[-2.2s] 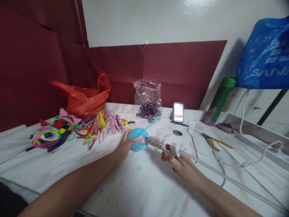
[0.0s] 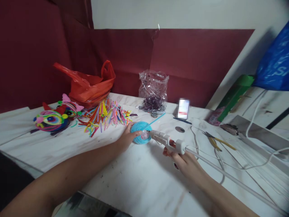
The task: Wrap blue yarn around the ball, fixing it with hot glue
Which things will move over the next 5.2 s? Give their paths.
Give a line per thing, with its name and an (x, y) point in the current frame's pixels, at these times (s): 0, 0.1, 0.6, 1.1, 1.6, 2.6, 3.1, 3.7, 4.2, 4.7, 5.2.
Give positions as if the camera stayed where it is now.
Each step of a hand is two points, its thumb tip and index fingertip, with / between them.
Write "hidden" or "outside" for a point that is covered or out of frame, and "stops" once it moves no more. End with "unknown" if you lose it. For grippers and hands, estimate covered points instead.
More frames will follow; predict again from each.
left hand: (142, 131)/(138, 124) (141, 131)/(137, 124) (142, 131)/(137, 124) (140, 129)/(137, 123) (138, 128)/(136, 122) (138, 127)/(136, 122) (138, 126)/(136, 121) (138, 127)/(136, 122) (140, 130)/(137, 122) (141, 130)/(137, 123) (142, 132)/(138, 123)

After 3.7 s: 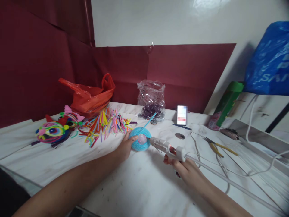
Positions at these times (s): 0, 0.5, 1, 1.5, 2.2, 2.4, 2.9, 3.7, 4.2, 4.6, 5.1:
blue yarn-wrapped ball: (140, 139) (141, 140) (141, 140) (141, 141) (141, 140) (143, 142) (150, 149) (150, 150) (151, 149) (151, 150) (150, 147)
left hand: (138, 136)/(136, 131) (140, 138)/(137, 131) (141, 139)/(137, 131) (142, 140)/(137, 132) (139, 138)/(137, 131) (143, 141)/(139, 133) (151, 153)/(145, 136) (153, 153)/(146, 137) (153, 154)/(147, 136) (155, 156)/(147, 138) (153, 152)/(143, 133)
right hand: (170, 157)/(166, 163) (170, 157)/(164, 162) (169, 158)/(164, 163) (168, 160)/(164, 165) (180, 155)/(180, 156) (179, 152)/(178, 152) (165, 156)/(161, 155) (165, 159)/(157, 155) (162, 155)/(161, 158) (161, 155)/(161, 160) (163, 153)/(162, 156)

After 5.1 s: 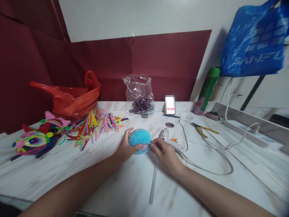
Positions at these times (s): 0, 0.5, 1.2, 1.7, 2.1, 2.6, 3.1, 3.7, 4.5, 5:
left hand: (143, 145)/(133, 129) (145, 148)/(136, 131) (145, 147)/(136, 131) (145, 148)/(137, 132) (141, 142)/(134, 130) (137, 136)/(135, 132) (141, 141)/(136, 133) stops
right hand: (152, 144)/(152, 148) (151, 146)/(152, 150) (152, 146)/(152, 149) (151, 146)/(150, 150) (153, 143)/(152, 142) (152, 144)/(151, 139) (146, 148)/(151, 141) (147, 149)/(151, 141) stops

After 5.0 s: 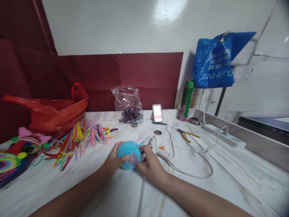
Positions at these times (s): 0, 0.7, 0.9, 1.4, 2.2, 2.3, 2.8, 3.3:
blue yarn-wrapped ball: (129, 155) (129, 155) (129, 155) (129, 155) (124, 150) (124, 150) (124, 150) (122, 148)
left hand: (130, 155)/(124, 143) (129, 155)/(125, 144) (129, 155)/(125, 144) (129, 154)/(125, 144) (124, 147)/(120, 140) (124, 148)/(120, 140) (124, 148)/(120, 140) (120, 145)/(118, 139)
right hand: (137, 161)/(138, 152) (137, 162)/(138, 152) (137, 162)/(138, 152) (137, 162)/(138, 153) (164, 156)/(163, 150) (162, 156)/(159, 150) (161, 154)/(158, 151) (155, 150)/(154, 151)

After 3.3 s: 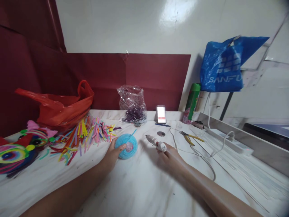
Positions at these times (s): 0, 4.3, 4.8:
white hot glue gun: (158, 145) (155, 154) (154, 156)
right hand: (160, 150)/(158, 152) (154, 163)/(153, 166) (154, 163)/(153, 166)

